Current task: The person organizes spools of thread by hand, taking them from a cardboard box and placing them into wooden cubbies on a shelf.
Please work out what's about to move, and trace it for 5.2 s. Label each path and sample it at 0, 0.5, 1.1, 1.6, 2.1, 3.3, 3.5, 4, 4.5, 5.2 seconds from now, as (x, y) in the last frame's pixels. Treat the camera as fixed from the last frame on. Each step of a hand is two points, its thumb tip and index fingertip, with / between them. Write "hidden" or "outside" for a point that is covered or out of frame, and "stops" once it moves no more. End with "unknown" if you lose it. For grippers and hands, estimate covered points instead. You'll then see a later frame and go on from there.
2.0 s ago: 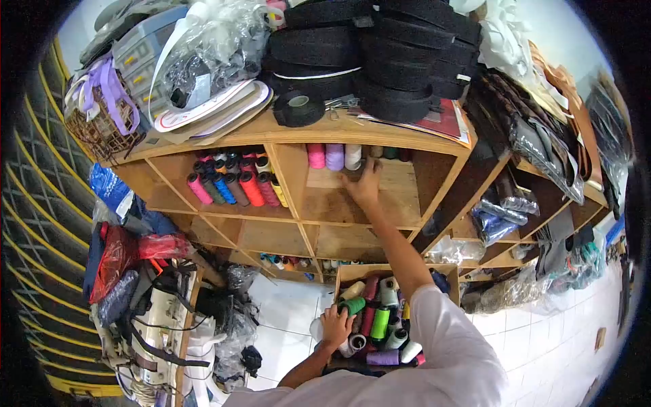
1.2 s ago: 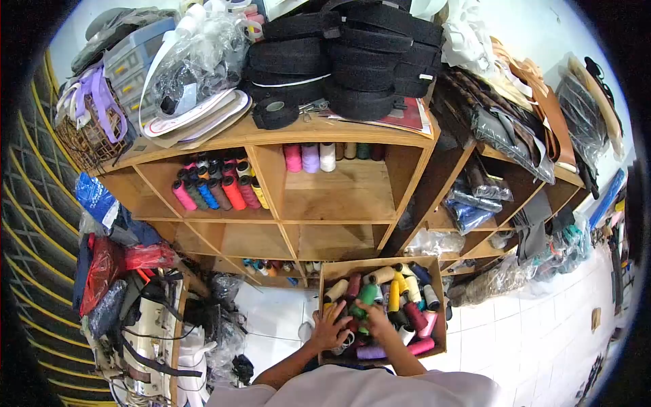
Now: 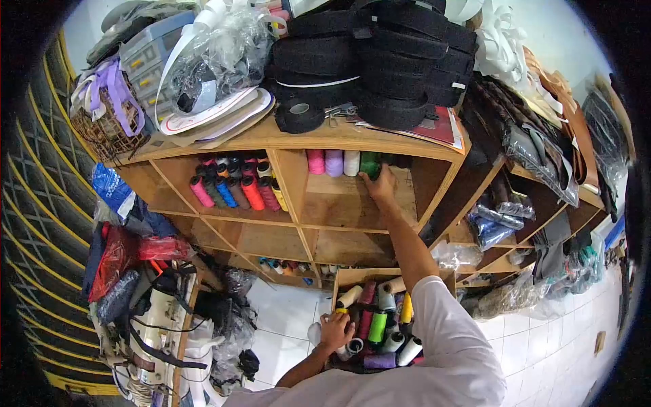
right hand: (359, 174)/(380, 162) (359, 175)/(383, 162) (358, 176)/(380, 164) (369, 229)/(376, 208) (381, 301)/(382, 292) (316, 260)/(310, 244) (308, 231)/(314, 213) (316, 284)/(306, 276) (380, 244)/(409, 228) (367, 171)/(376, 166)

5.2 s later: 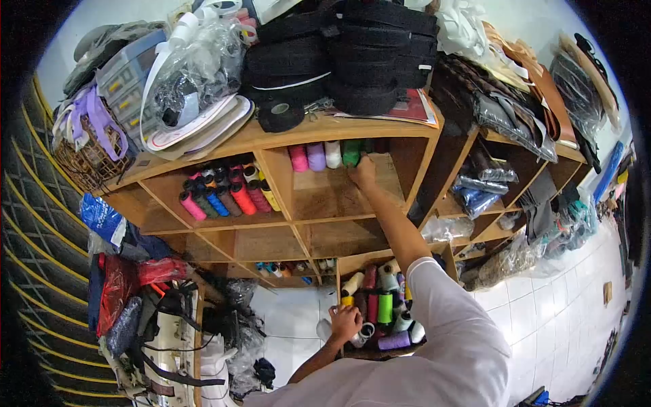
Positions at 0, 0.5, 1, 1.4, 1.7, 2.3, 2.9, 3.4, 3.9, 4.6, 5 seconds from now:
lime green thread spool: (384, 307) (384, 307) (384, 307) (384, 307) (384, 307) (384, 307) (395, 312) (450, 327) (434, 322) stops
light gray thread spool: hidden hidden hidden hidden hidden hidden hidden (394, 319) (393, 317) (388, 313) (373, 316)
left hand: (359, 316)/(356, 315) (359, 316)/(357, 315) (346, 315)/(342, 298) (347, 332)/(343, 312) (350, 334)/(350, 315) (352, 342)/(360, 330) (357, 341)/(361, 328) (379, 338)/(386, 328) (395, 327)/(397, 313) (383, 317)/(377, 315) (364, 319)/(359, 313)
right hand: (349, 161)/(357, 154) (352, 220)/(358, 204) (423, 337)/(424, 332) (425, 339)/(428, 332) (431, 340)/(432, 336) (399, 330)/(400, 320) (395, 317)/(408, 304) (462, 317)/(452, 316) (428, 329)/(446, 309) (433, 325)/(446, 310) (435, 302)/(435, 290)

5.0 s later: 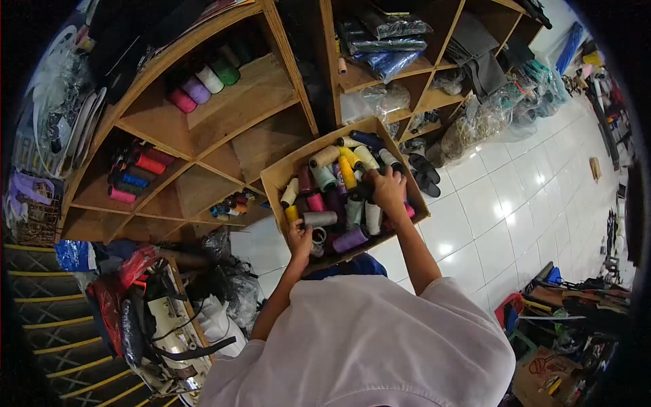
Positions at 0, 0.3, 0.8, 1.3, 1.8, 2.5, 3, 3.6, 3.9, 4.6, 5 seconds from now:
dark gray thread spool: (364, 189) (357, 182) (343, 166) (247, 95) (252, 70) (244, 67) (240, 63) stops
yellow thread spool: (347, 172) (347, 172) (347, 172) (347, 172) (347, 172) (347, 172) (347, 172) (342, 167) (343, 169) (252, 75) (259, 54)
left hand: (310, 225)/(303, 220) (304, 225)/(294, 214) (287, 217)/(285, 204) (293, 220)/(293, 211) (293, 217)/(294, 212) (295, 218)/(296, 213) (299, 224)/(300, 216) (299, 225)/(296, 214) (302, 233)/(298, 221) stops
right hand: (377, 185)/(373, 172) (364, 188)/(360, 179) (344, 161)/(355, 148) (233, 111)/(245, 94) (239, 75)/(253, 59) (241, 78)/(250, 62) (265, 212)/(265, 201) (334, 186)/(338, 164) (338, 191)/(336, 174) (248, 93)/(254, 67) (256, 63)/(264, 47)

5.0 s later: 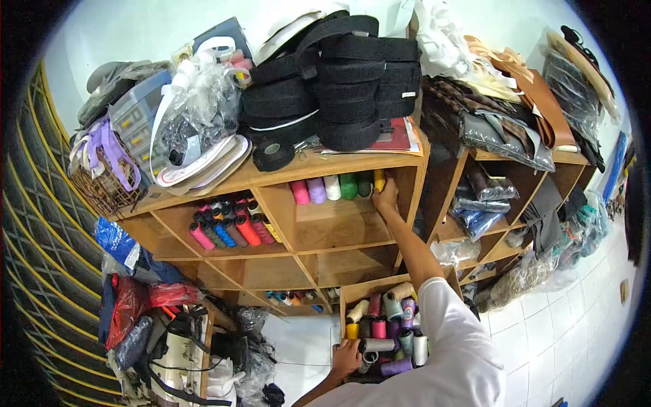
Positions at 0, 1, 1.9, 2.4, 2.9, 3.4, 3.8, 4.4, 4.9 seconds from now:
lime green thread spool: (439, 351) (439, 351) (439, 351) (444, 341) (451, 343) stops
navy thread spool: (440, 285) (440, 285) (440, 285) (440, 285) (440, 285) (440, 285) (443, 288) (432, 296) (362, 235)
left hand: (359, 353)/(358, 340) (358, 353)/(357, 340) (359, 352)/(357, 341) (363, 352)/(362, 338) (368, 358)/(375, 347) (392, 320)/(396, 308) (436, 293)/(439, 272) (425, 302)/(419, 299) (366, 261)/(359, 245)
right hand: (375, 189)/(386, 176) (374, 222)/(379, 203) (413, 340)/(416, 331) (432, 351)/(438, 335) (444, 346)/(454, 332) stops

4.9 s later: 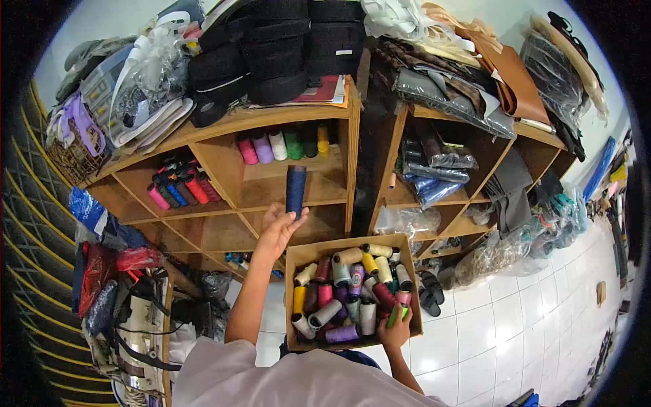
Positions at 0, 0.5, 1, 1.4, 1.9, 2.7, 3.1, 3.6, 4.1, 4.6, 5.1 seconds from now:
navy thread spool: (295, 190) (299, 172) (333, 136) (334, 136) (313, 165) (309, 273) (311, 334) (319, 299) (322, 283) (344, 280) (361, 277)
left hand: (295, 215)/(290, 200) (296, 168)/(308, 166) (331, 133)/(311, 119) (332, 130)/(328, 108) (311, 149)/(307, 140) (291, 289)/(296, 256) (292, 335)/(299, 306) (309, 315)/(295, 288) (317, 307)/(299, 286) (336, 296)/(328, 278) (353, 291)/(342, 279)
right hand: (387, 320)/(398, 303) (388, 320)/(400, 303) (388, 320)/(400, 303) (387, 319)/(399, 303) (388, 317)/(401, 299) (343, 275)/(344, 291) (322, 315)/(324, 323) (322, 317)/(319, 326) (338, 298)/(331, 288) (346, 266)/(345, 264) (359, 257)/(362, 260)

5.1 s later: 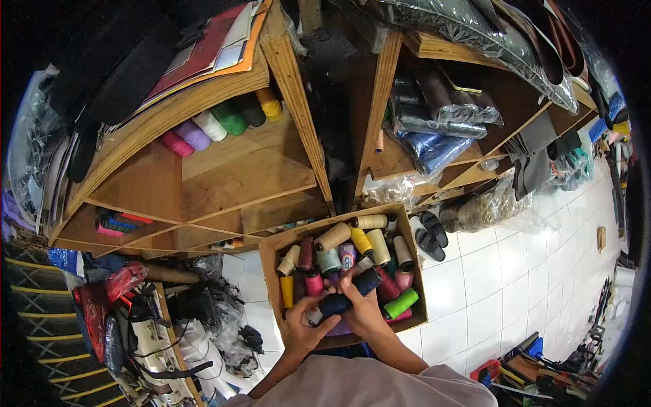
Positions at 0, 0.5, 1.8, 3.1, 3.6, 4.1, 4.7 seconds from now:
navy thread spool: (348, 294) (353, 294) (282, 90) (283, 97) stops
purple thread spool: hidden hidden (337, 332) (335, 330) (339, 327) (363, 300) (346, 310)
left hand: (338, 317)/(325, 298) (319, 300)/(336, 291) (264, 77)/(259, 58) (291, 288)/(287, 272) (305, 332)/(302, 310) (298, 331)/(302, 312) (304, 337)/(302, 320)
right hand: (341, 281)/(345, 281) (364, 292)/(353, 290) (343, 338)/(357, 323) (340, 336)/(351, 322) (338, 332)/(352, 319) (372, 310)/(375, 305) (363, 268)/(365, 252)

